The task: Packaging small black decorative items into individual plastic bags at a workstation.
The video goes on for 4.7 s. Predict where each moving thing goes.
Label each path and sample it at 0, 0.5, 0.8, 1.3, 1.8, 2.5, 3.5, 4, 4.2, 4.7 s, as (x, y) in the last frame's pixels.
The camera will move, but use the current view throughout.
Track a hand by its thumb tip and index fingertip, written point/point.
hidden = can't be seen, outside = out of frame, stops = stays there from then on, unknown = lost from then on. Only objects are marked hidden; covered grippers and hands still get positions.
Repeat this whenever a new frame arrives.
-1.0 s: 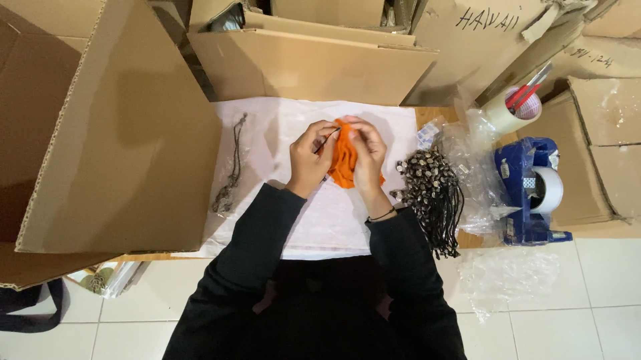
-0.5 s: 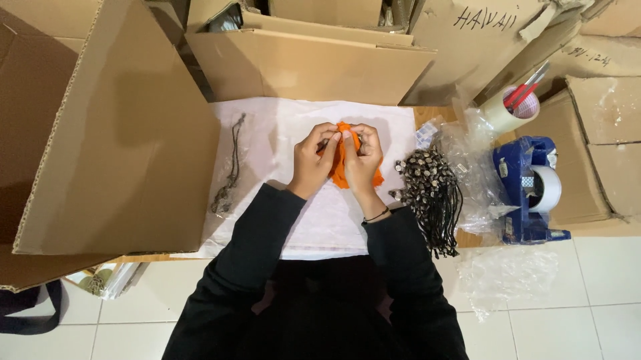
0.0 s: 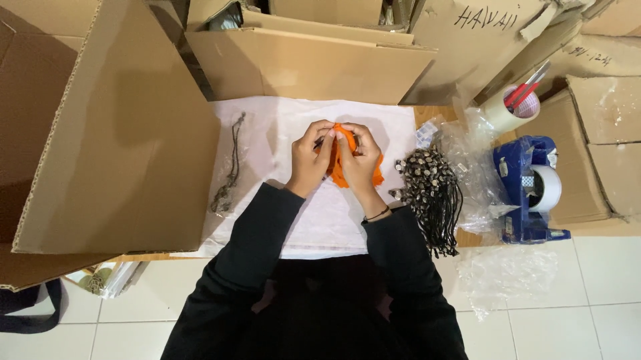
black cord bracelet: (320, 146) (323, 145) (317, 145) (319, 147) hidden hidden (325, 171) (329, 169) stops
right hand: (340, 133)/(343, 128) (363, 127)/(365, 122) (341, 130)/(343, 127) (338, 134)/(343, 132) (344, 129)/(353, 126) (347, 130)/(346, 132) (334, 135)/(342, 130) (341, 131)/(340, 130) (339, 134)/(339, 134) (336, 132)/(336, 132)

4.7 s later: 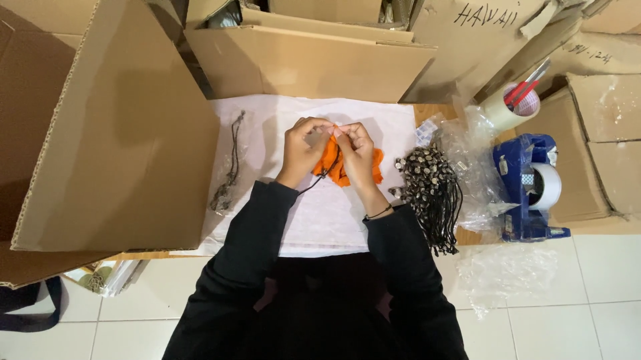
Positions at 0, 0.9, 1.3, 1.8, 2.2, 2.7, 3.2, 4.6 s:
black cord bracelet: (330, 167) (326, 160) (326, 157) (321, 175) (322, 174) (322, 173) (313, 183) (324, 148)
left hand: (331, 130)/(333, 126) (317, 122)/(319, 115) (308, 116)/(307, 111) (335, 130)/(333, 127) (331, 128)/(330, 123) (336, 130)/(334, 127) (332, 129)/(330, 126) (302, 112)/(301, 106)
right hand: (335, 130)/(335, 130) (330, 136)/(331, 135) (334, 133)/(336, 133) (348, 130)/(343, 126) (334, 140)/(338, 128) (333, 139)/(334, 127) (331, 136)/(326, 143) (326, 136)/(321, 149)

